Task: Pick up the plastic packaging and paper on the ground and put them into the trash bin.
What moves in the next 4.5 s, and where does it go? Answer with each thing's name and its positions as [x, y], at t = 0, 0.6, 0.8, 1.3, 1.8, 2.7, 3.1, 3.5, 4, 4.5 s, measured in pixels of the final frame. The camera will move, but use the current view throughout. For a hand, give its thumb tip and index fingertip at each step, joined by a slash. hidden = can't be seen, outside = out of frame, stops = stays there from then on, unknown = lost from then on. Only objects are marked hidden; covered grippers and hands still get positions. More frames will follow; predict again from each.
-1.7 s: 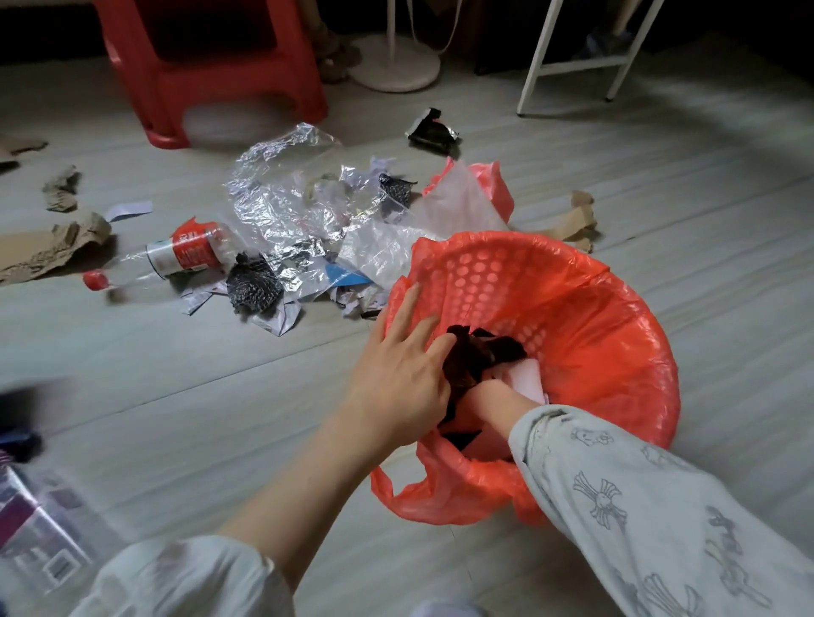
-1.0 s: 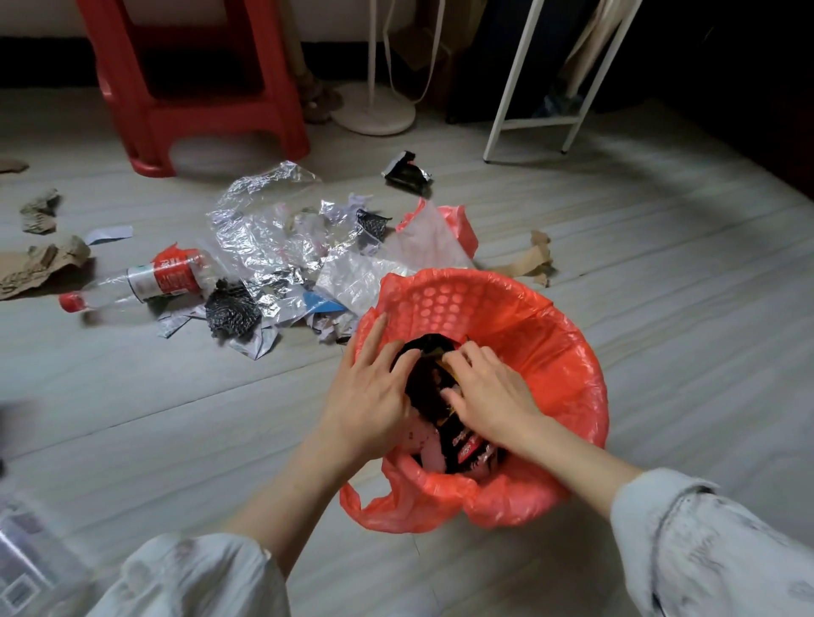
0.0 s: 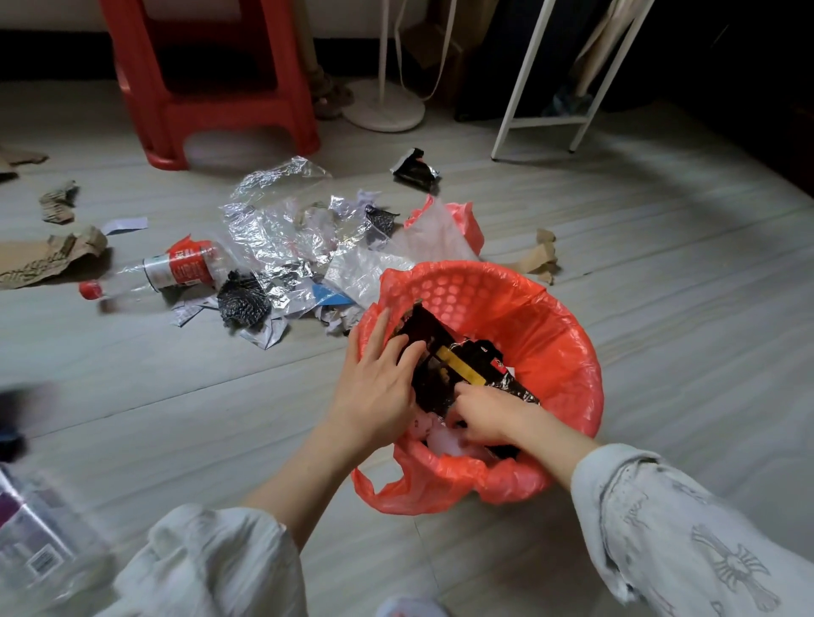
trash bin with red liner: [481, 382] [482, 385] [484, 384] [486, 383] [479, 378] [457, 382] stops
black wrapper with yellow stripe: [460, 366] [454, 364] [448, 361] [453, 380] [457, 389] stops
pale pink packaging: [448, 438] [461, 400] [456, 407] [440, 424] [445, 426] hidden hidden hidden hidden hidden
blue plastic mailer bag: [8, 443] [8, 443] [8, 443] [8, 443] [8, 443] [8, 443] [8, 443] outside outside outside
clear bottle with purple cap: [36, 534] [36, 534] [36, 534] [36, 534] [36, 534] [36, 534] [36, 534] [36, 534] [84, 473] [66, 437]
left hand: [406, 374]/[420, 335] [410, 377]/[422, 333] [408, 373]/[421, 333] [417, 380]/[424, 346] [394, 382]/[410, 352] outside outside outside outside outside
right hand: [455, 430]/[442, 411] [456, 379]/[464, 388] [459, 385]/[472, 373] [461, 426]/[456, 417] [442, 415]/[438, 402] outside outside outside outside outside

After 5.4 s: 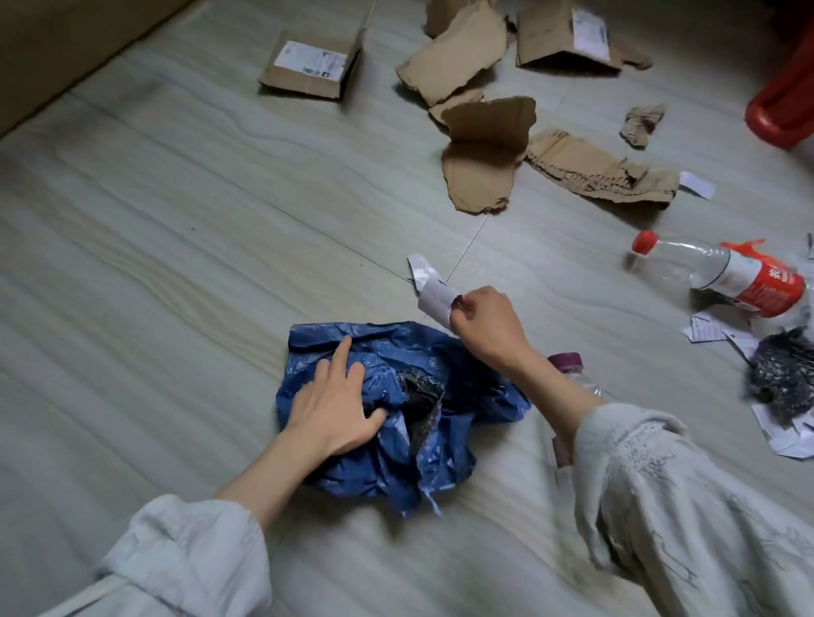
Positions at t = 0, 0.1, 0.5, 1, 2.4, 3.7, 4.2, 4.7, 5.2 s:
blue plastic mailer bag: [394, 405] [395, 404] [392, 419] [398, 421] outside outside outside outside outside
white paper label: [439, 302] [427, 290] [399, 286] [445, 302] hidden outside outside outside outside
torn white paper scrap: [421, 271] [421, 271] [404, 267] [450, 289] hidden hidden hidden hidden hidden
left hand: [388, 410]/[361, 376] [398, 412]/[358, 371] [384, 388]/[388, 341] [359, 402]/[379, 378] unknown
right hand: [458, 310]/[469, 327] [449, 290]/[459, 309] [428, 292]/[425, 283] [466, 321]/[460, 311] unknown

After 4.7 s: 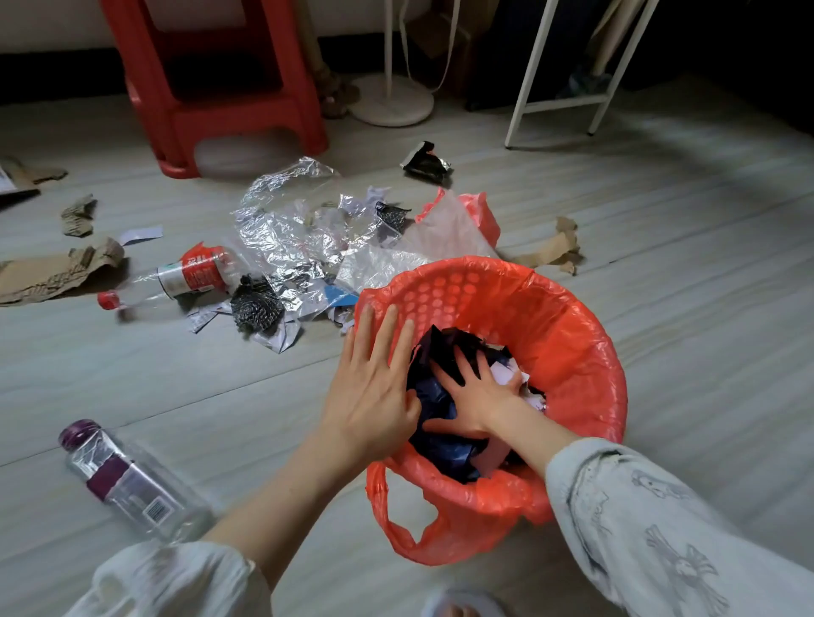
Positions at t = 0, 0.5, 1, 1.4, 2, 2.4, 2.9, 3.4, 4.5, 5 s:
trash bin with red liner: [493, 392] [486, 394] [476, 359] stops
blue plastic mailer bag: [446, 407] [446, 406] [472, 384] stops
black bubble wrap wad: [256, 305] [256, 305] [256, 305] [256, 305] [256, 305] [256, 305] [255, 322] [232, 337] [244, 372] [244, 369]
bunch of white paper scraps: [280, 336] [280, 336] [280, 336] [280, 336] [280, 336] [280, 336] [280, 336] [280, 336] [256, 375] [257, 371]
paper tag with QR code: hidden hidden hidden hidden hidden hidden [286, 291] [286, 291] [274, 349] [285, 363]
left hand: [406, 395]/[401, 325] [410, 383]/[413, 315] [239, 366]/[255, 280] unknown
right hand: [424, 423]/[430, 355] [430, 406]/[438, 366] [394, 374]/[397, 346] outside [255, 318]/[261, 282] [272, 326]/[275, 286] [307, 294]/[316, 279] [318, 308]/[336, 290] [278, 347]/[288, 324] [288, 367]/[312, 333]

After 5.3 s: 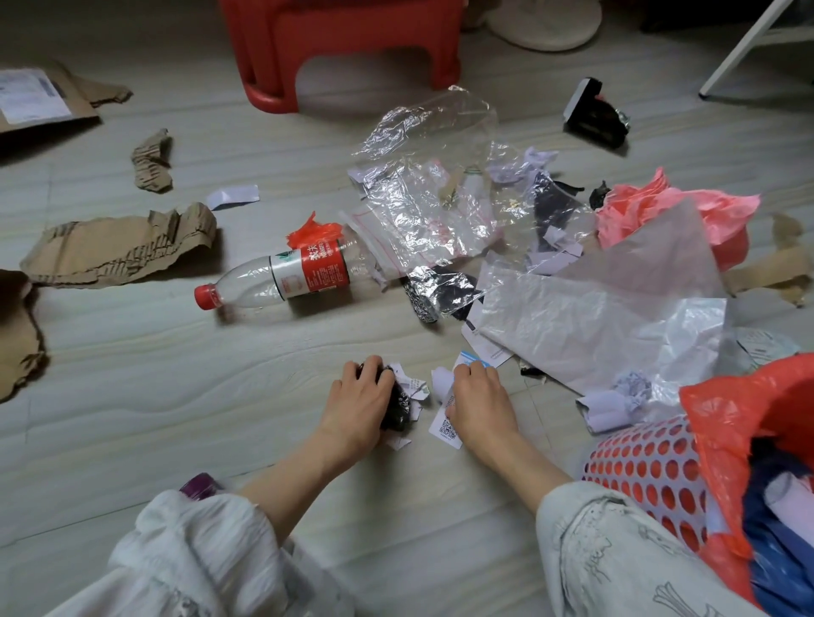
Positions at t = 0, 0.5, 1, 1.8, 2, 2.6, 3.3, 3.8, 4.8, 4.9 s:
trash bin with red liner: [725, 477] [725, 477] [725, 477] [725, 477] [772, 563] [745, 465] stops
black bubble wrap wad: [389, 401] [388, 413] [395, 325] [794, 527] [759, 507] stops
bunch of white paper scraps: [410, 397] [424, 415] [444, 330] hidden hidden hidden hidden hidden hidden hidden
paper tag with QR code: [452, 417] [449, 433] [537, 346] outside stops
torn white paper card: [487, 343] [487, 343] [487, 343] [487, 343] [487, 343] [487, 343] [440, 357] [449, 352] [442, 315] hidden
left hand: [373, 413]/[383, 379] [395, 434]/[384, 393] [425, 341]/[408, 315] [803, 588]/outside outside [416, 366]/[423, 319] [355, 438]/[372, 353] [357, 436]/[374, 351] [363, 388]/[368, 335] [385, 350]/[400, 298]
right hand: [459, 390]/[458, 370] [454, 412]/[455, 393] [547, 319]/[544, 304] outside outside [523, 330]/[528, 311] [440, 375]/[452, 340] [450, 360]/[455, 345] [447, 321]/[443, 305] [459, 324]/[453, 311]

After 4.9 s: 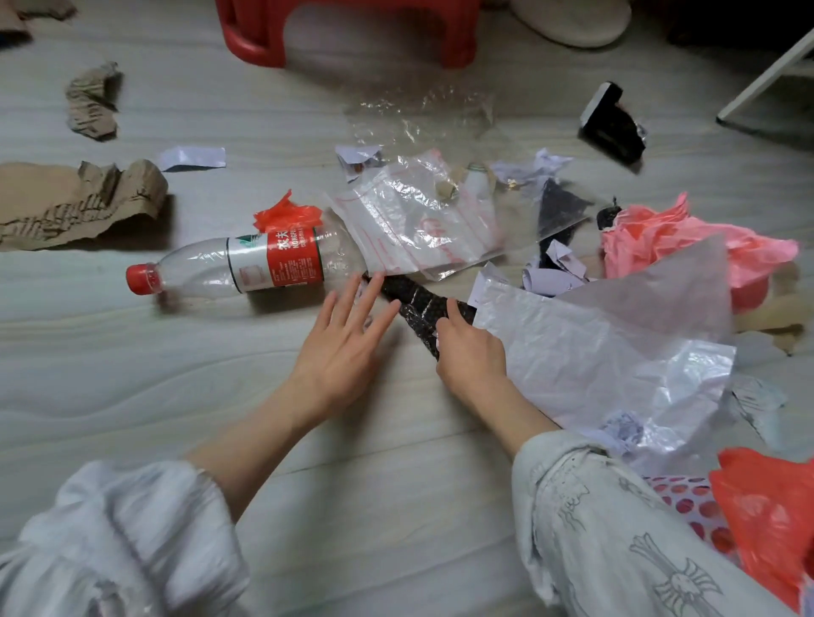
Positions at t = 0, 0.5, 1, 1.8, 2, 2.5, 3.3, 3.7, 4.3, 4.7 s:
trash bin with red liner: [753, 522] [753, 522] [753, 522] [753, 522] [753, 522] [753, 522] [753, 522] [753, 522] [753, 522] [741, 610]
torn white paper card: hidden hidden hidden [486, 358] [480, 369] [485, 355] outside outside outside outside
black bubble wrap strip: [426, 309] [447, 366] [470, 410] [450, 367] [441, 379] [450, 372] hidden outside outside outside
white bag with red print: [413, 219] [412, 241] [314, 369] [326, 420] [326, 427] [323, 425] outside outside outside outside
left hand: [361, 363]/[386, 306] [374, 353]/[386, 303] [317, 472]/[314, 465] [296, 487]/[344, 385] [312, 435]/[332, 359] [335, 431]/[336, 405] outside outside outside outside/[813, 603]
right hand: [449, 344]/[443, 327] [457, 371]/[449, 364] [458, 427]/[455, 410] [482, 373]/[483, 349] [479, 388]/[474, 363] [481, 369]/[476, 359] outside outside outside outside

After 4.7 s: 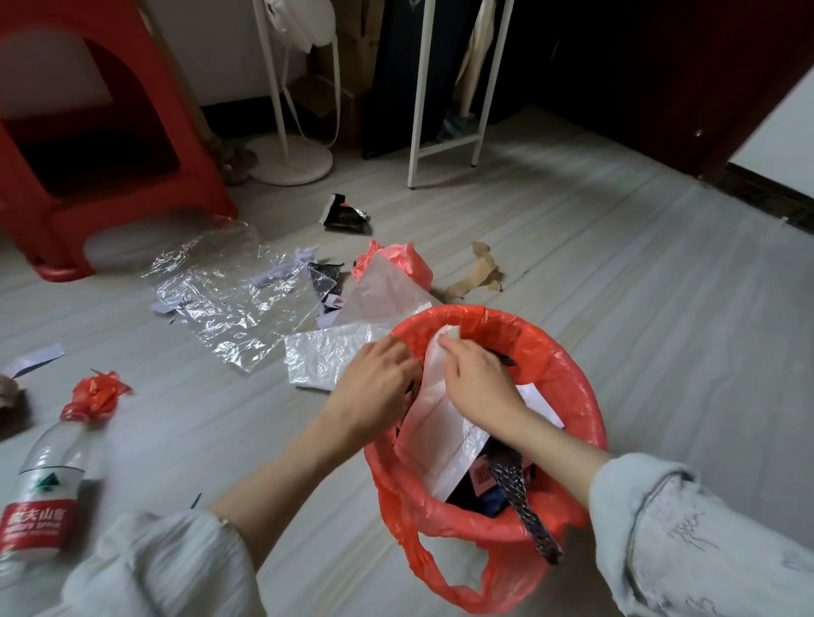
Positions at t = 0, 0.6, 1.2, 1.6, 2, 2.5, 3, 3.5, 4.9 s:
trash bin with red liner: [486, 435] [498, 437] [491, 444] [474, 398] stops
black bubble wrap strip: [515, 490] [488, 460] [481, 473] [481, 473] hidden hidden hidden hidden hidden
small red plastic wad: [99, 393] [99, 393] [99, 393] [99, 393] [99, 393] [99, 393] [106, 406] [161, 428] [107, 473]
frosted white plastic bag: [359, 324] [359, 324] [359, 324] [359, 324] [359, 324] [359, 324] [359, 324] [361, 336] [169, 432]
crumpled white paper ball: [403, 395] [403, 395] [403, 395] [403, 395] [403, 395] [403, 395] [403, 395] hidden [182, 505]
left hand: [402, 383]/[406, 387] [390, 377]/[395, 325] [388, 380]/[390, 335] [321, 361]/[322, 333] [179, 437]/[180, 411] [145, 408]/[136, 377] [164, 403]/[128, 384] [164, 454]/[173, 435] [109, 472]/[114, 432]
right hand: [446, 356]/[436, 331] [408, 457]/[426, 396] [417, 431]/[431, 423] [388, 314]/[383, 309] [241, 386]/[246, 361] [214, 450]/[202, 390] [211, 449]/[193, 391] [302, 395]/[331, 351] [189, 520]/[189, 467]

